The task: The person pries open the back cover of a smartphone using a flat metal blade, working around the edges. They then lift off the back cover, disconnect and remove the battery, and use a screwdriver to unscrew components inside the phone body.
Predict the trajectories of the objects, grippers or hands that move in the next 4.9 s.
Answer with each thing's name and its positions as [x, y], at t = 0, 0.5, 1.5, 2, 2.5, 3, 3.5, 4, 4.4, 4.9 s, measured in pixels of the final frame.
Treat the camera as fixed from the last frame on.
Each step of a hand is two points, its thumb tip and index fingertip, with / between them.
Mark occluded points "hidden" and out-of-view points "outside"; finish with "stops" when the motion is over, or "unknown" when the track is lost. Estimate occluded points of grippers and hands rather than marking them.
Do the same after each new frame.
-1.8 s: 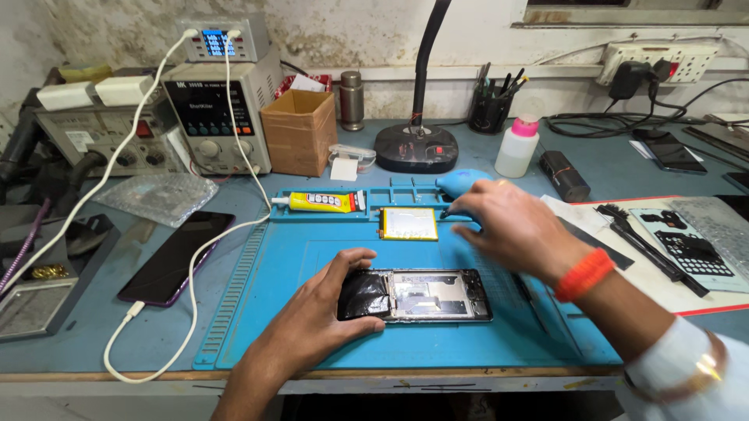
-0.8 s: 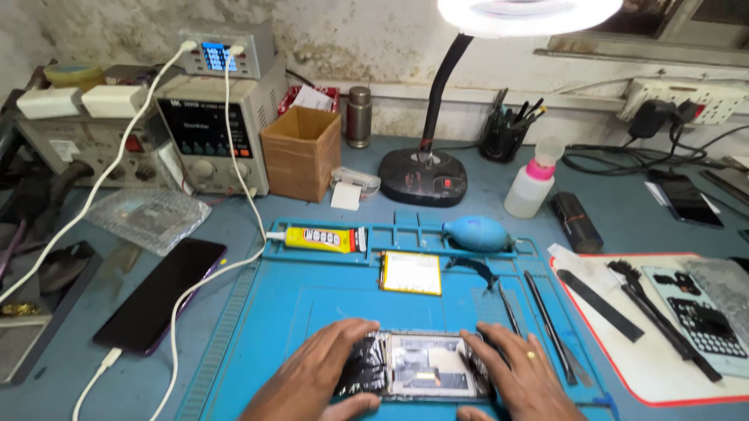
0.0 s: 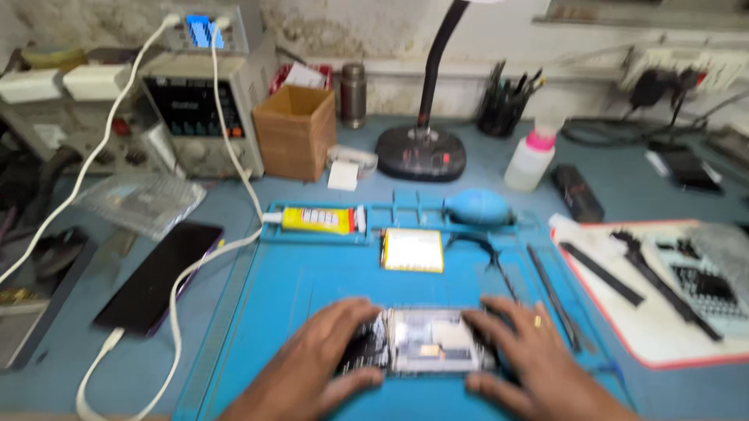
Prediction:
opened smartphone with black foil flap: [415, 341] [416, 317] [417, 325] [435, 330] [441, 331] [424, 330] [424, 332] [427, 332] [432, 335] [445, 350]
black precision screwdriver: [661, 287] [661, 287] [661, 287] [661, 287] [661, 287] [661, 287] [661, 287] [641, 267] [718, 247] [454, 267]
left hand: [376, 387]/[368, 316] outside/[385, 289] [371, 366]/[368, 280] [399, 313]/[414, 299] [445, 341]/[466, 282] [376, 374]/[370, 297] [379, 375]/[371, 306] [385, 377]/[374, 284] [383, 383]/[374, 274] [390, 399]/[382, 276]
right hand: [481, 388]/[476, 319] [471, 349]/[471, 297] [464, 366]/[455, 291] [459, 366]/[452, 289] [456, 368]/[463, 272] [553, 307]/[556, 281] [514, 325]/[515, 296] [650, 284]/[667, 282] [699, 248]/[699, 253] [467, 244]/[463, 195]

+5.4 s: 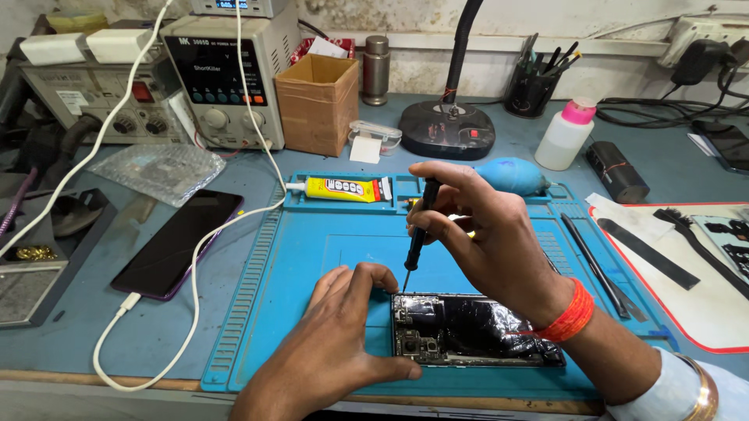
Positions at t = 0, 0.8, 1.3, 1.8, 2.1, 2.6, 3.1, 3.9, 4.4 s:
black precision screwdriver: [419, 232] [411, 234] [411, 234] [403, 239] [405, 240] [407, 235] [408, 235] [405, 240] [410, 236]
right hand: [418, 220]/[417, 168] [400, 241]/[397, 182] [396, 246]/[399, 183] [396, 253]/[386, 185] [399, 260]/[386, 185] [391, 264]/[390, 176] [394, 261]/[393, 176] [398, 263]/[390, 182] [390, 268]/[391, 178]

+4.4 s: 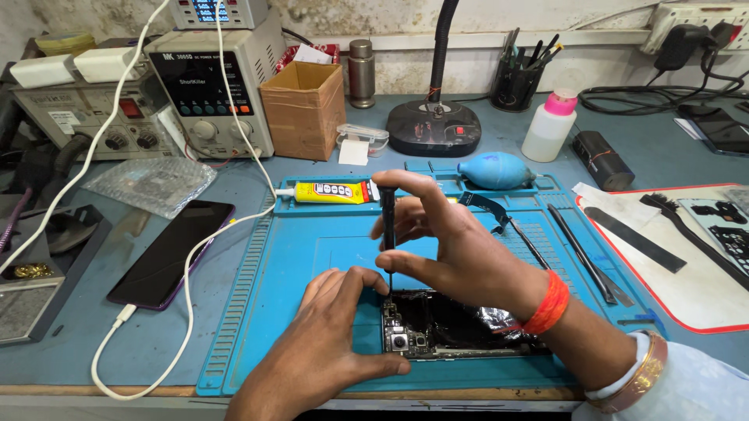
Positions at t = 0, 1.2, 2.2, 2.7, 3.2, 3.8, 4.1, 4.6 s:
black precision screwdriver: [389, 234] [390, 233] [392, 228] [391, 228] [460, 198] [538, 222] [586, 214] [569, 250]
left hand: [404, 372]/[379, 287] [402, 372]/[379, 287] [396, 334]/[370, 279] [371, 309]/[361, 301] [351, 284]/[346, 277] [300, 228]/[300, 224] [315, 228]/[317, 219] [442, 377]/[437, 276]
right hand: [380, 267]/[376, 179] [386, 256]/[381, 178] [391, 253]/[388, 170] [389, 253]/[401, 167] [453, 226]/[484, 139] [533, 246]/[558, 164] [574, 223]/[627, 155] [577, 267]/[581, 257]

